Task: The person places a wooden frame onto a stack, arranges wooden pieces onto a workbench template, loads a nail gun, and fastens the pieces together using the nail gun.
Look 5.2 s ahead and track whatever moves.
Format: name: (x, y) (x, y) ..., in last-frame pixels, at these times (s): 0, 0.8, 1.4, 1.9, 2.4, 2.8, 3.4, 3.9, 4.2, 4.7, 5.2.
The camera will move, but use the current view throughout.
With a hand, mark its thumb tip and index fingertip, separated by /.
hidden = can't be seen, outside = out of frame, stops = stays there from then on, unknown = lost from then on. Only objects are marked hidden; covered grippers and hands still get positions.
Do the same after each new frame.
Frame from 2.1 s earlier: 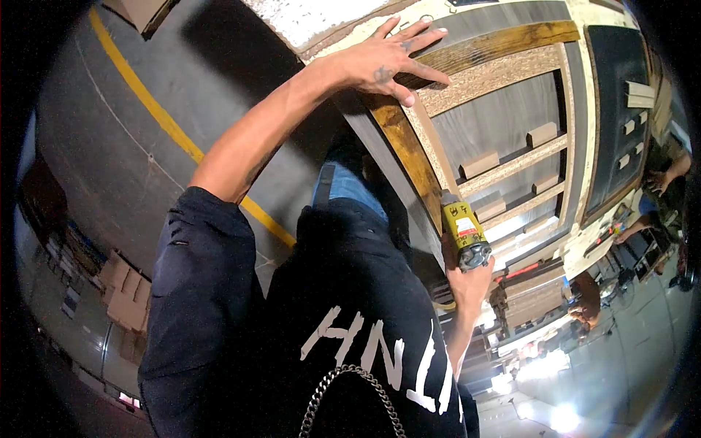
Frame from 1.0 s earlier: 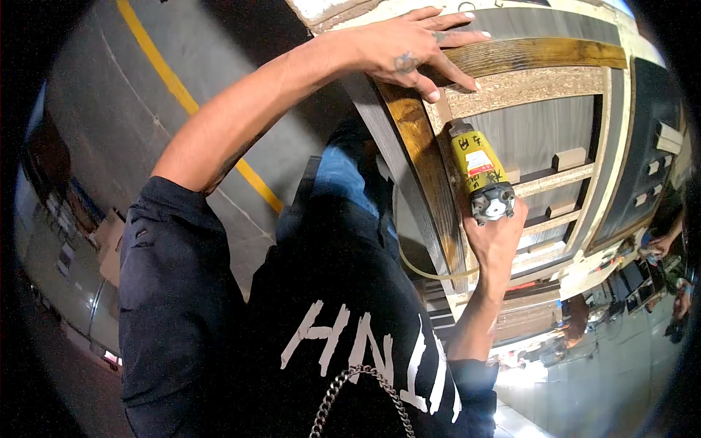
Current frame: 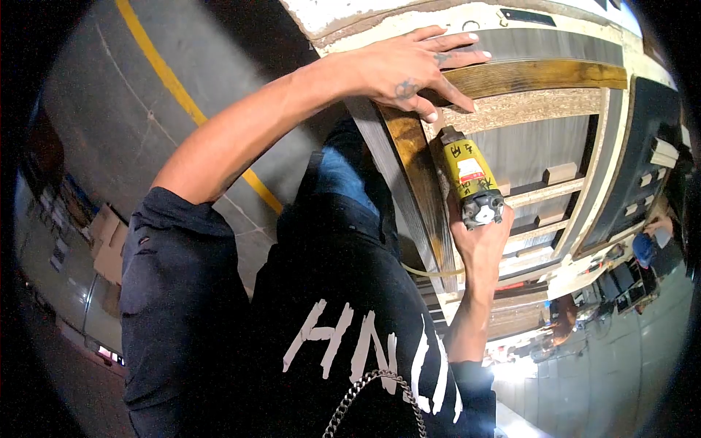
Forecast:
yellow pneumatic nail gun: (470, 177) (468, 166) (488, 320) (517, 316) (556, 267) (552, 229) (605, 229) (597, 214) stops
left hand: (434, 122)/(472, 112) (436, 120)/(473, 109) (535, 178)/(544, 139) (587, 157)/(609, 124) (576, 118)/(586, 75) (577, 117)/(588, 77) (575, 115)/(591, 82) unknown
right hand: (455, 207)/(470, 184) (459, 202)/(469, 176) (478, 331)/(488, 319) (507, 320)/(512, 313) (545, 279)/(551, 271) (548, 242)/(552, 233) (597, 239)/(598, 226) (590, 224)/(592, 214) stops

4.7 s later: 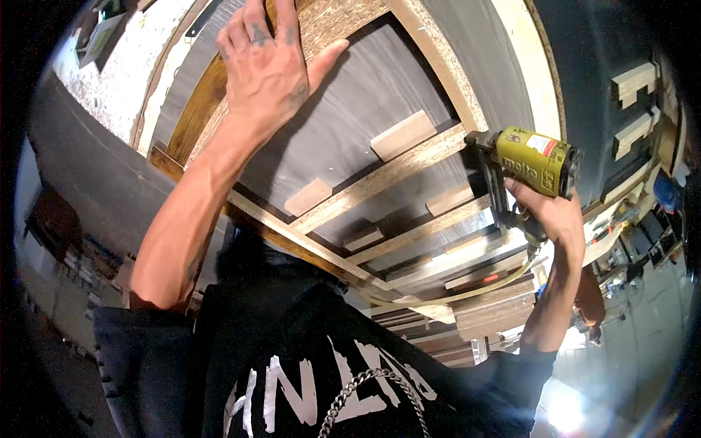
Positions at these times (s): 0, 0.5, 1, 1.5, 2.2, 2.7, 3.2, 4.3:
yellow pneumatic nail gun: (526, 166) (519, 175) (513, 179) (459, 261) hidden hidden (382, 291) (502, 245)
right hand: (511, 187)/(515, 165) (503, 194)/(507, 171) (491, 200)/(498, 182) (427, 283)/(454, 266) unknown

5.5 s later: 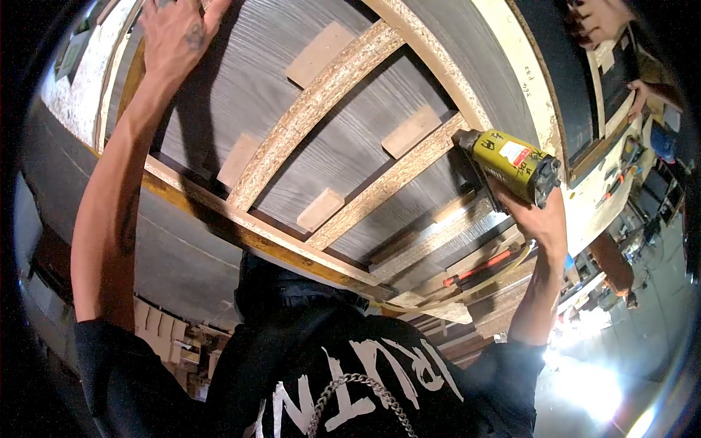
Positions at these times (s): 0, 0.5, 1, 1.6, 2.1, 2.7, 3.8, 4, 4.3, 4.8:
yellow pneumatic nail gun: (510, 166) (448, 228) (397, 241) (485, 224) (528, 153) (528, 147) (517, 159) (522, 154) stops
right hand: (495, 191)/(501, 164) (445, 265)/(458, 221) (406, 257)/(410, 226) (480, 256)/(496, 225) (515, 171)/(520, 148) (513, 165)/(516, 144) (497, 181)/(502, 163) (506, 174)/(512, 155) (509, 173)/(516, 159) (508, 175)/(514, 160)

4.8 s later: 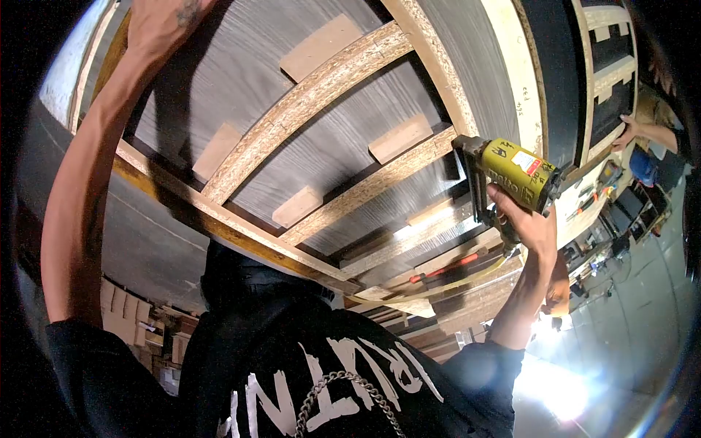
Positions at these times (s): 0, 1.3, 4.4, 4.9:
yellow pneumatic nail gun: (513, 177) (518, 164) hidden hidden
right hand: (491, 194)/(499, 178) (498, 181)/(502, 166) unknown

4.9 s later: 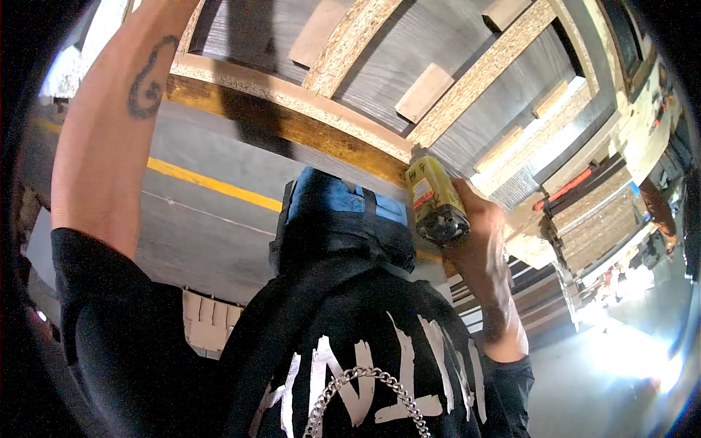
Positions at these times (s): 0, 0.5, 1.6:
yellow pneumatic nail gun: hidden (485, 249) (562, 210)

